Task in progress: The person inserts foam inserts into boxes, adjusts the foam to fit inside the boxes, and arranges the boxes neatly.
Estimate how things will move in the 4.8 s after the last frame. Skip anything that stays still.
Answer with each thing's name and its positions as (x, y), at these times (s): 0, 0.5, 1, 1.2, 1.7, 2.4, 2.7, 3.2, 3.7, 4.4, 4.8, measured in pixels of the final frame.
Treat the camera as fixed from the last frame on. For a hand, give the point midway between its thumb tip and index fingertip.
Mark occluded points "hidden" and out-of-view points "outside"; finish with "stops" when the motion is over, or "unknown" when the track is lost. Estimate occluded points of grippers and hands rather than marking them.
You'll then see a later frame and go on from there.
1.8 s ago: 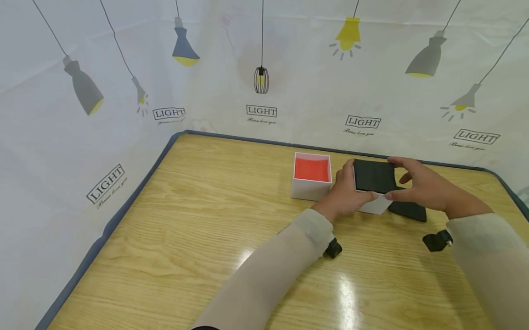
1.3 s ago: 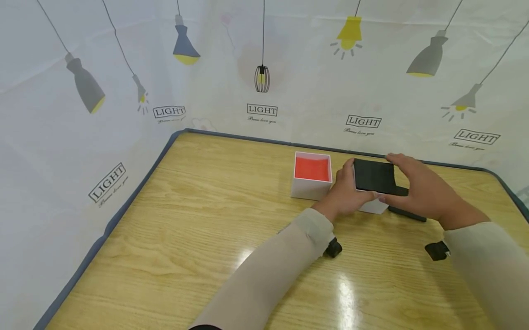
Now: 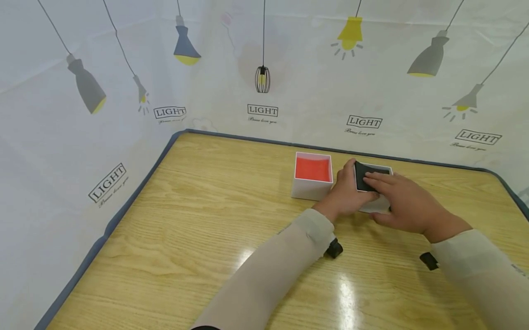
black square foam insert: (407, 205) (407, 205) (407, 205) (407, 205) (407, 205) (407, 205) (407, 205) (407, 205) (408, 203) (414, 199) (420, 189)
right hand: (363, 195) (361, 198) (359, 198) (359, 197) (379, 186) (406, 186) (411, 192) (411, 203) (409, 205) (417, 201) (422, 192)

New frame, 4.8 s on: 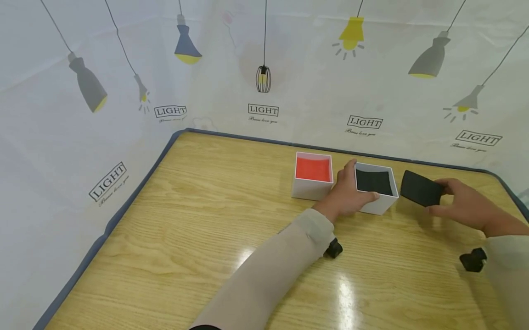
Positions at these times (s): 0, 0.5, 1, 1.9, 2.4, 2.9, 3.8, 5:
black square foam insert: (422, 189) (414, 175) (387, 174) (374, 177) (375, 176) (373, 176) (372, 178) (371, 180)
right hand: (423, 193) (414, 179) (389, 176) (378, 177) (371, 178) (367, 191) (364, 196) (359, 196)

